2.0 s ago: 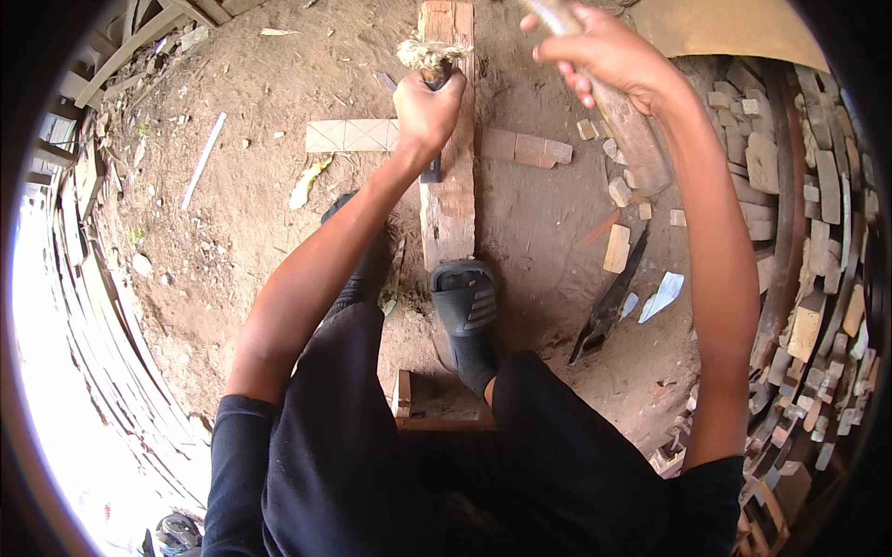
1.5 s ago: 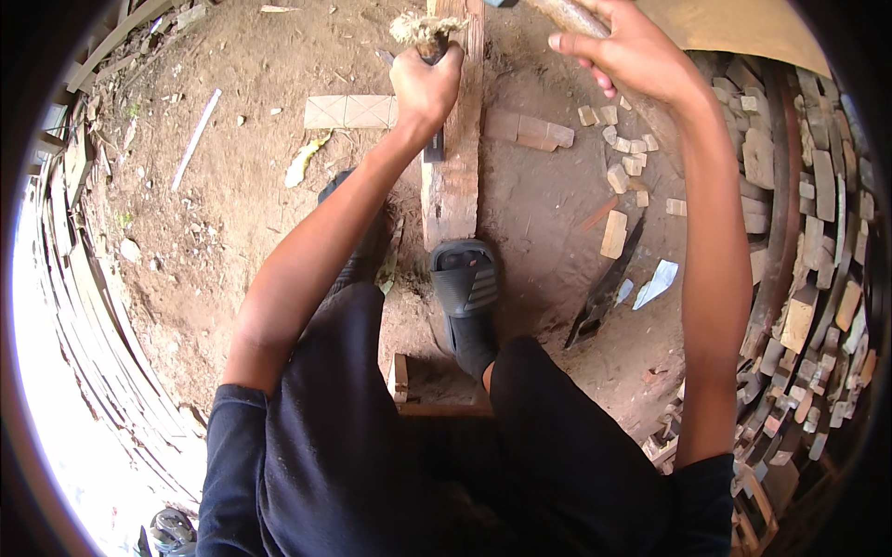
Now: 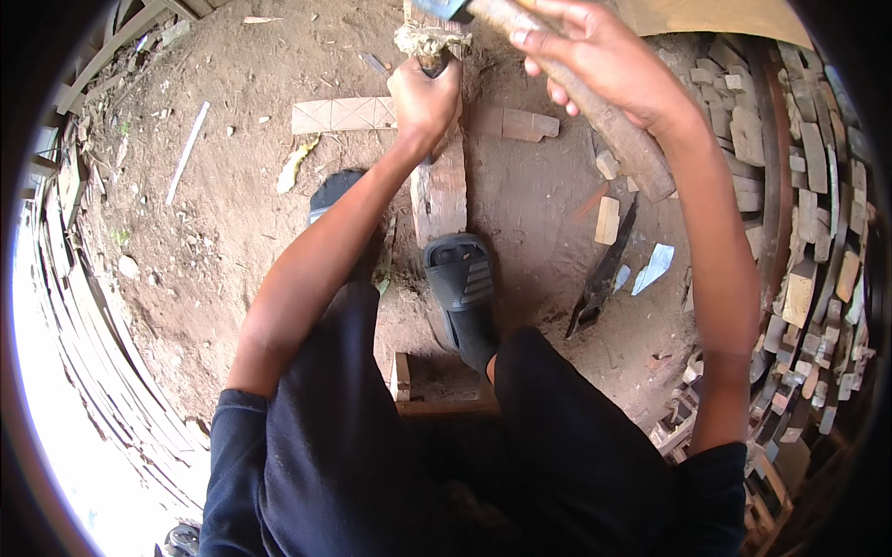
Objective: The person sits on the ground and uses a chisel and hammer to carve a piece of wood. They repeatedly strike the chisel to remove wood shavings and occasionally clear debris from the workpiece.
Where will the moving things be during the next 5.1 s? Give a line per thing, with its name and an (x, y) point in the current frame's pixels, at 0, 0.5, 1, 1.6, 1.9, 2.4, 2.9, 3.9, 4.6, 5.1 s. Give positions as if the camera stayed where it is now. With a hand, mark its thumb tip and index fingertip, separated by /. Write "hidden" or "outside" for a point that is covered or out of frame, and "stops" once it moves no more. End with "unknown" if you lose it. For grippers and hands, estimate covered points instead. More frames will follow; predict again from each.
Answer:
chisel with frayed handle top: (431, 81) (431, 82) (431, 83) (407, 92) (417, 91) (419, 94) (430, 95) stops
hatchet with wooden handle: (560, 67) (564, 69) (576, 61) (546, 49) (596, 52) (657, 64) (638, 58) (587, 58) (544, 81) (564, 79)
left hand: (453, 61)/(447, 72) (456, 61)/(448, 72) (452, 60)/(444, 76) (419, 62)/(421, 77) (435, 65)/(431, 84) (440, 65)/(436, 85) (454, 68)/(449, 86) (451, 64)/(445, 82) (448, 68)/(443, 86) (446, 69)/(441, 85)
right hand: (517, 44)/(494, 1) (514, 30)/outside outside outside outside (633, 58)/(610, 24) (589, 42)/outside outside (486, 16)/outside (492, 11)/outside

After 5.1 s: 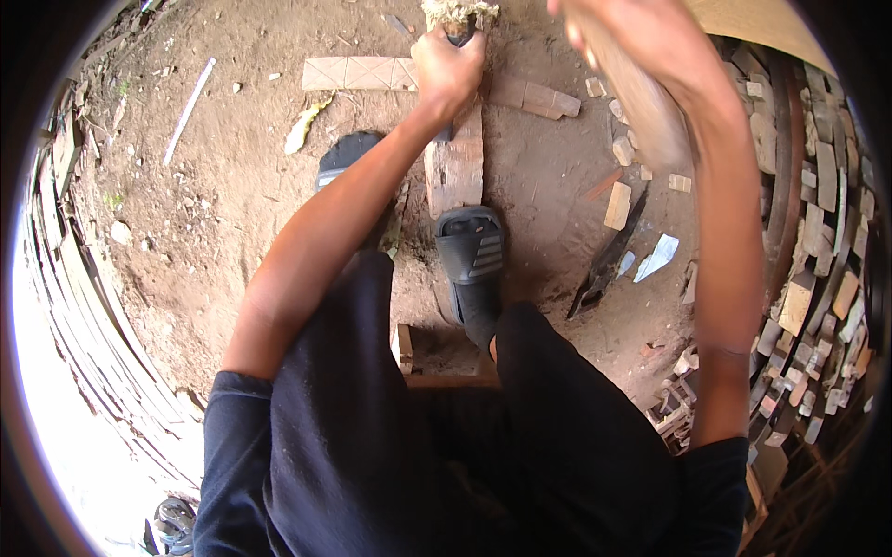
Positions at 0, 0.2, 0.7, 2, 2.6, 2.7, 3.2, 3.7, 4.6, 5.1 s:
chisel with frayed handle top: (456, 56) (454, 56) (454, 59) (453, 62) (441, 59) (438, 58) (426, 63) (434, 66) (449, 59) (448, 65)
hatchet with wooden handle: (616, 63) (601, 64) (593, 65) (576, 72) (560, 238) (559, 245) (552, 247) (564, 240) (562, 28) (546, 41)
left hand: (477, 37)/(468, 52) (473, 39)/(469, 55) (470, 40)/(462, 55) (470, 37)/(452, 51) (463, 32)/(438, 31) (458, 31)/(426, 25) (440, 41)/(386, 20) (462, 64)/(406, 51) (463, 60)/(421, 43) (466, 64)/(415, 47)
right hand: outside (548, 11)/outside (548, 22)/outside (542, 30)/(531, 4) (559, 226)/(560, 201) (558, 234)/(559, 211) (553, 236)/(542, 222) (554, 229)/(538, 233) (509, 2)/(505, 5) (503, 30)/(501, 25)

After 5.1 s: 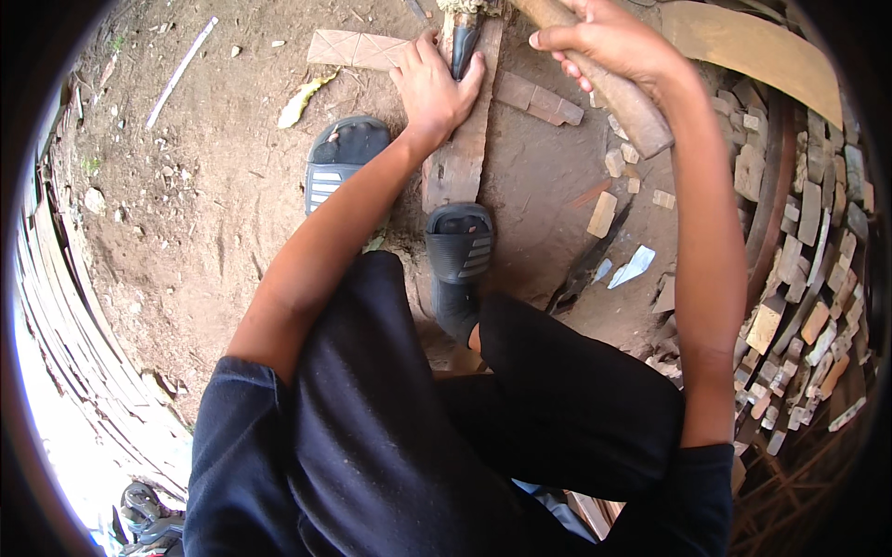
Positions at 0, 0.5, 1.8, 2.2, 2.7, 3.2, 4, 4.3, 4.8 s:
chisel with frayed handle top: (461, 56) (459, 57) (440, 71) (368, 74) (473, 88) (466, 88) (489, 74) (481, 72) (489, 81)
hatchet with wooden handle: (578, 53) (597, 82) (574, 164) (546, 241) (524, 237) (524, 237) (529, 236) (569, 226) (628, 75)
left hand: (480, 57)/(431, 32) (482, 65)/(428, 37) (461, 65)/(426, 42) (388, 29)/(381, 47) (498, 56)/(488, 68) (491, 55)/(486, 70) (518, 62)/(503, 77) (510, 56)/(501, 73) (513, 66)/(503, 73)
right hand: (540, 34)/(536, 28) (540, 43)/(537, 36) (559, 182)/(562, 132) (540, 236)/(531, 221) (522, 235)/(496, 222) (520, 237)/(496, 225) (523, 236)/(506, 227) (549, 226)/(552, 213) (630, 101)/(622, 54)

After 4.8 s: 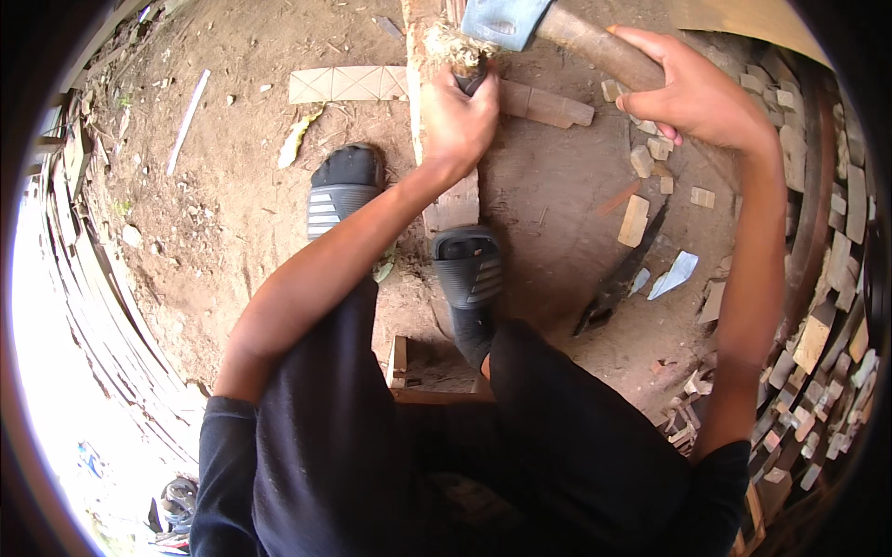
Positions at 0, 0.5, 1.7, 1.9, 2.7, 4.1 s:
hatchet with wooden handle: (613, 56) (601, 49) (644, 55) (606, 66) (664, 65) (604, 64)
left hand: (489, 71)/(482, 81) (489, 69)/(483, 82) (487, 66)/(478, 79) (480, 69)/(473, 81) (483, 70)/(475, 82) (473, 68)/(457, 75)
right hand: (618, 88)/(605, 31) (614, 80)/(587, 32) (600, 39)/outside (573, 54)/outside (597, 11)/outside (553, 70)/(515, 0)

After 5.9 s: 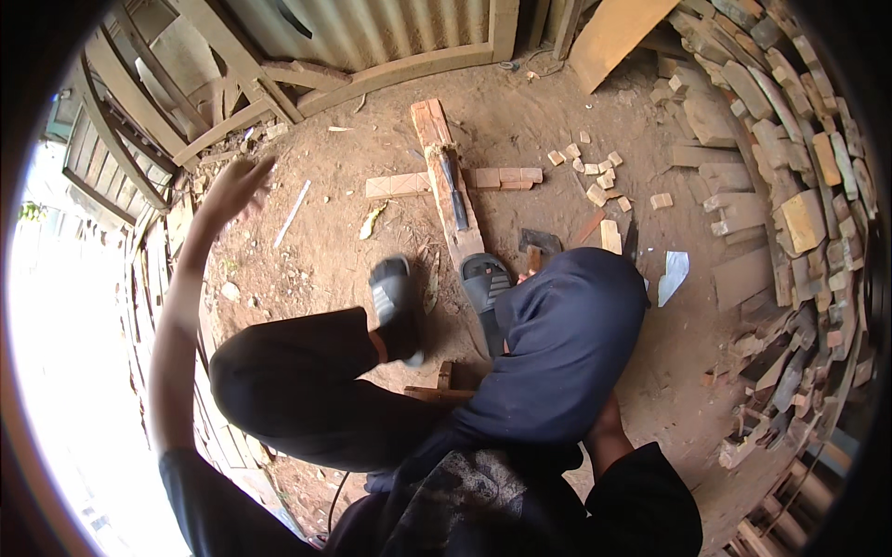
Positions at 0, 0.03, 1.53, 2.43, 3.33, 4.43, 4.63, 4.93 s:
chisel with frayed handle top: (452, 184) (452, 184) (453, 179) (460, 181) (467, 164) (476, 165) stops
hatchet with wooden handle: (535, 259) (537, 258) (482, 117) (541, 211) (562, 264) (554, 129) (534, 129) (557, 134)
left hand: (271, 155)/(265, 186) (292, 138)/(281, 174) (429, 193)/(439, 202) (453, 157)/(422, 170) (470, 142)/(463, 152) (488, 146)/(486, 149) (484, 148)/(484, 166) (485, 146)/(485, 163)
right hand: (602, 378)/(584, 367) (605, 373)/(585, 361) (487, 129)/(482, 126) (528, 218)/(523, 211) (549, 267)/(544, 266) (527, 125)/(526, 117) (520, 132)/(518, 127) (519, 121)/(516, 115)

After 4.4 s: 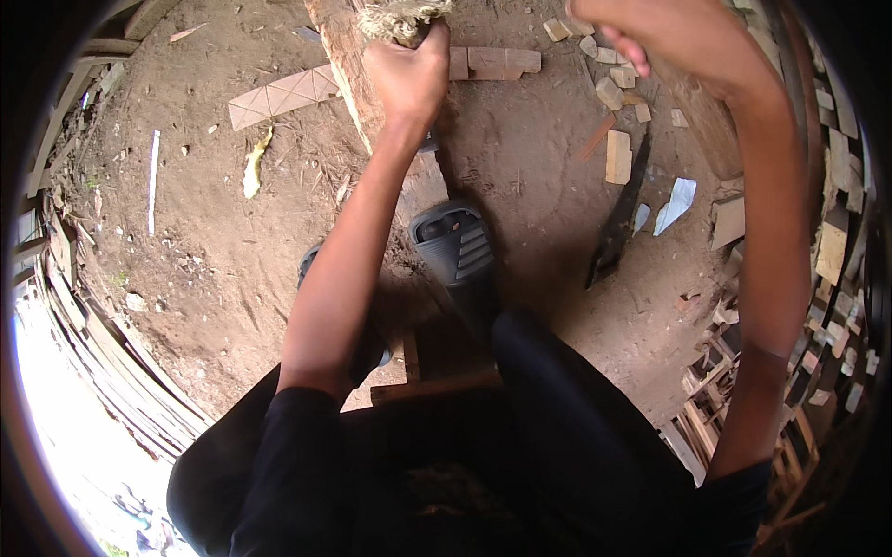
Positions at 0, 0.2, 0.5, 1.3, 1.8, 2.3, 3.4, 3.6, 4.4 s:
hatchet with wooden handle: (641, 49) (579, 22) (625, 44) (504, 2) (497, 0) outside (606, 7) (667, 25) (556, 21)
left hand: (436, 24)/(430, 29) (425, 27)/(426, 62) (428, 23)/(429, 55) (422, 26)/(424, 60) (423, 28)/(421, 59) (420, 28)/(420, 56) (425, 34)/(425, 61) (428, 37)/(428, 64) (413, 39)/(415, 69)
right hand: (577, 18)/outside (547, 26)/(531, 4) outside (513, 17)/(481, 3) (516, 15)/(485, 1) (509, 12)/(486, 0) outside outside outside

